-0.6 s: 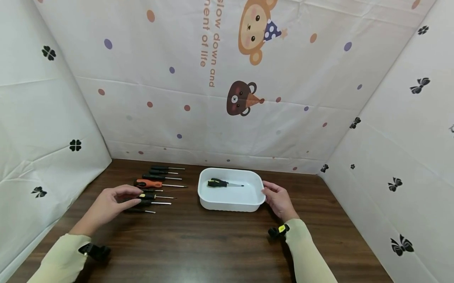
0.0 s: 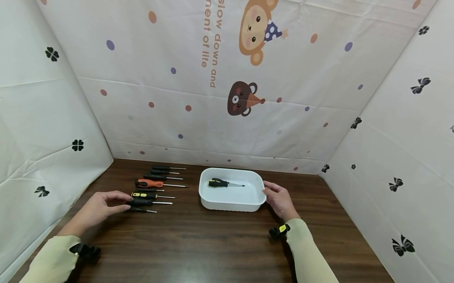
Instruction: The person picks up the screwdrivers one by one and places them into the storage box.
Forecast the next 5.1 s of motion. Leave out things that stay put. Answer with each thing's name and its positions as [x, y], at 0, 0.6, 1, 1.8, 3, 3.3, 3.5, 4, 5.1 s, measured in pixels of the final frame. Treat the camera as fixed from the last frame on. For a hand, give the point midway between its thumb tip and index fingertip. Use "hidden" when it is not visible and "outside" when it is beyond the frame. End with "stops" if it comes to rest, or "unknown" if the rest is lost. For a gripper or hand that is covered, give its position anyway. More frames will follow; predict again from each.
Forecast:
small thin black screwdriver: [141, 211] [141, 210] [142, 209] [143, 208] [150, 205] [153, 201] [158, 199] [169, 190] [189, 181]
left hand: [129, 204] [130, 208] [130, 210] [131, 213] [139, 209] [143, 204] [147, 200] [159, 192] [181, 181]

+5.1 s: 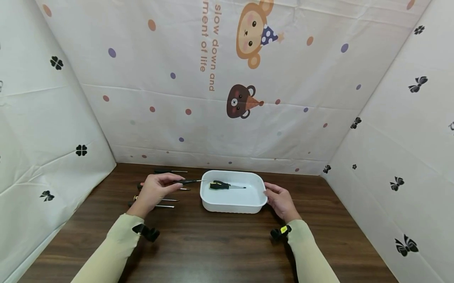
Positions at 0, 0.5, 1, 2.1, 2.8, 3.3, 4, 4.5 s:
small thin black screwdriver: [188, 182] [196, 181] [204, 182] [215, 183] [222, 183] [222, 185] [222, 189] [223, 190]
left hand: [182, 183] [190, 183] [195, 184] [211, 184] [220, 184] [223, 186] [218, 189] [217, 190]

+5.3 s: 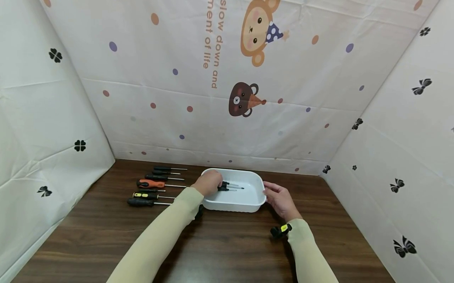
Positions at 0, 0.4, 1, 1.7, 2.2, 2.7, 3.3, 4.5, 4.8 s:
left hand: [215, 187] [216, 188] [217, 189] [211, 184] [200, 185] [190, 191] [178, 194] [146, 198] [142, 200]

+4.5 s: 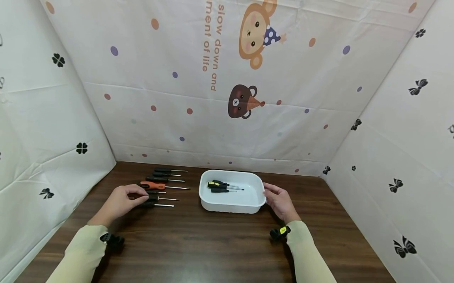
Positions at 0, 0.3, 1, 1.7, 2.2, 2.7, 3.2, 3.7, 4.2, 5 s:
screwdriver with thick black handle: [150, 204] [150, 204] [151, 204] [151, 204] [152, 205] [153, 205] [156, 203] [164, 196] [175, 189] [183, 185]
left hand: [147, 199] [143, 202] [139, 204] [138, 208] [137, 210] [139, 210] [143, 206] [147, 198] [155, 190] [168, 185]

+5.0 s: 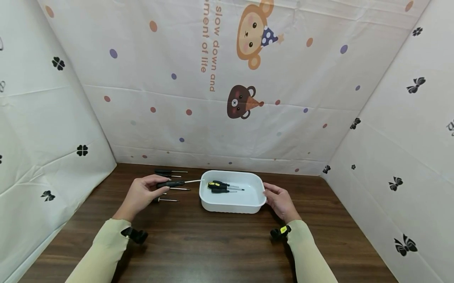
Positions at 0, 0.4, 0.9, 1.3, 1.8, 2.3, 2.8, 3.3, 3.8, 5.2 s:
screwdriver with thick black handle: [179, 183] [187, 182] [196, 180] [203, 180] [210, 181] [216, 183] [222, 184] [227, 185] [227, 187] [227, 193]
left hand: [169, 185] [176, 183] [185, 181] [193, 182] [200, 182] [206, 183] [215, 184] [221, 185] [223, 186] [219, 196]

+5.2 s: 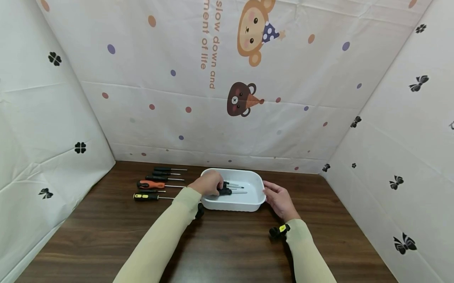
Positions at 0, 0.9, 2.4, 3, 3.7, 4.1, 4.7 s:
left hand: [218, 195] [218, 194] [211, 182] [203, 183] [189, 188] [176, 188] [158, 190]

